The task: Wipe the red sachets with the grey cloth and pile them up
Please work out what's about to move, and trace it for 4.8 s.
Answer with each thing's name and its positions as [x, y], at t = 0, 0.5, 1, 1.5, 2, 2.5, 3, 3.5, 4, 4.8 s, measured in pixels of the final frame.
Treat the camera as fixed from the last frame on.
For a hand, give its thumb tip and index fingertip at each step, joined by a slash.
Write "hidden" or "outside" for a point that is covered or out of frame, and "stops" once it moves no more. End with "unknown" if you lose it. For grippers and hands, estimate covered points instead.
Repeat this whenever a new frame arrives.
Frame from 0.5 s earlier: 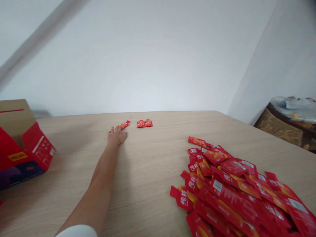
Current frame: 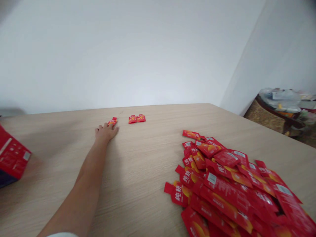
red sachet: [112, 123] [109, 165] hidden hidden hidden hidden hidden hidden hidden hidden
left hand: [117, 130]/[112, 125] [124, 168]/[118, 160] unknown

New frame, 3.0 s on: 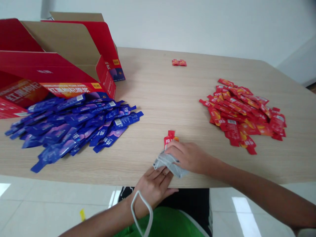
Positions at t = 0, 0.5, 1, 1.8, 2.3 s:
grey cloth: [169, 163] [168, 159] [169, 147] [170, 163] [168, 158]
red sachet: [171, 147] [170, 148] [172, 154] [171, 147] [170, 146]
right hand: [171, 158]/[167, 152] [171, 154]/[166, 148] [170, 146]/[167, 140] [172, 158]/[168, 154] [172, 153]/[168, 149]

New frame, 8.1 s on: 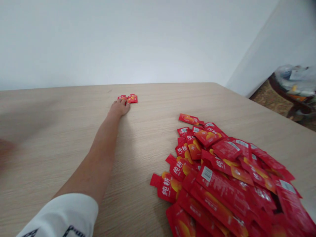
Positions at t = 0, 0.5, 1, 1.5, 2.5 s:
red sachet: [122, 99] [122, 129] outside hidden hidden
left hand: [130, 106]/[127, 101] [131, 139]/[127, 131] unknown

